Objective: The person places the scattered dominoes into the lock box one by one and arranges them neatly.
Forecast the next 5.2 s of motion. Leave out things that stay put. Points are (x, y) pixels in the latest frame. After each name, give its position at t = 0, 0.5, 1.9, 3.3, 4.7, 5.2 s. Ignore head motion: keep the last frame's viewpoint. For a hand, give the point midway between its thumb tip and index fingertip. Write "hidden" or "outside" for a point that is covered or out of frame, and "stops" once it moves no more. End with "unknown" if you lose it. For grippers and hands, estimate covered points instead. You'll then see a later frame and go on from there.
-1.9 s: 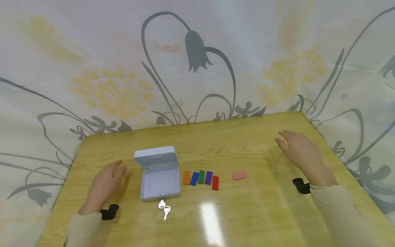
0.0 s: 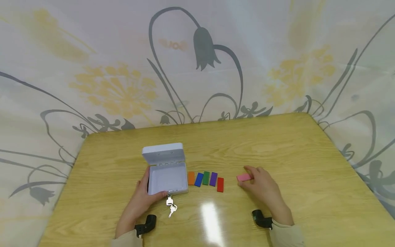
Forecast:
pink domino: (244, 177) (243, 177) (239, 174) (188, 173) (163, 176) (161, 177)
left hand: (160, 177) (162, 178) (168, 176) stops
right hand: (243, 174) (242, 171) (238, 173) (189, 173) (167, 178) (164, 177)

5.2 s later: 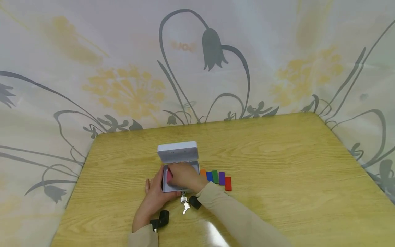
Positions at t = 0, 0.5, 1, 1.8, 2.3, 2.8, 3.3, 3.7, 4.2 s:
right hand: (172, 176) (171, 176) (172, 176) (171, 175) (179, 172) (198, 166) (223, 168) (235, 167) (233, 173)

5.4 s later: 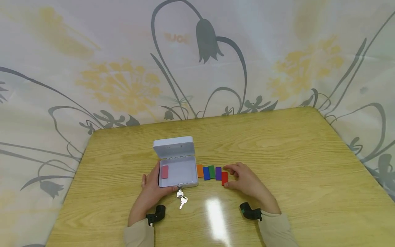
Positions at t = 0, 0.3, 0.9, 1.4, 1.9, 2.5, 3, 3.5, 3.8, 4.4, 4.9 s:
red domino: (225, 178) (225, 178) (225, 177) (225, 173) (226, 166) (217, 167) (205, 162) (198, 167) (193, 168) (181, 168) (173, 171)
right hand: (225, 177) (225, 178) (226, 177) (225, 173) (227, 166) (219, 165) (207, 162) (199, 166) (195, 168) (183, 168) (176, 172)

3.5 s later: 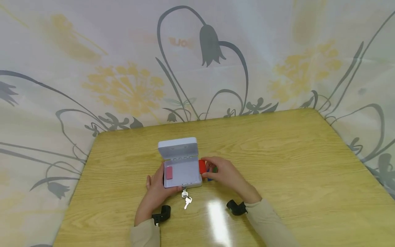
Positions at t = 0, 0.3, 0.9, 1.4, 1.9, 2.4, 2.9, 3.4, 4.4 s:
red domino: (202, 167) (197, 168) (186, 168) (179, 171) (175, 171) stops
right hand: (203, 166) (198, 168) (187, 169) (180, 173) (177, 173) stops

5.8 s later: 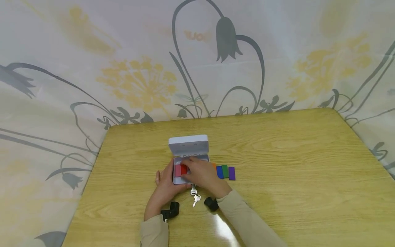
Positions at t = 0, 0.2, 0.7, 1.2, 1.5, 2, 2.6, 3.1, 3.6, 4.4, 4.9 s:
right hand: (184, 170) (185, 171) (191, 170) (200, 173) (206, 172) (217, 169) (229, 164) (235, 165) (232, 170) stops

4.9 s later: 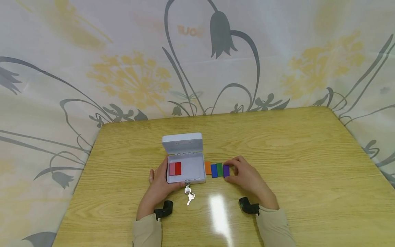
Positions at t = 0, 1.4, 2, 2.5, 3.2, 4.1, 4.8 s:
purple domino: (226, 171) (216, 164) (201, 169) (195, 173) (192, 167) (186, 162) (182, 166)
right hand: (226, 171) (216, 165) (202, 170) (195, 174) (193, 167) (188, 163) (184, 167)

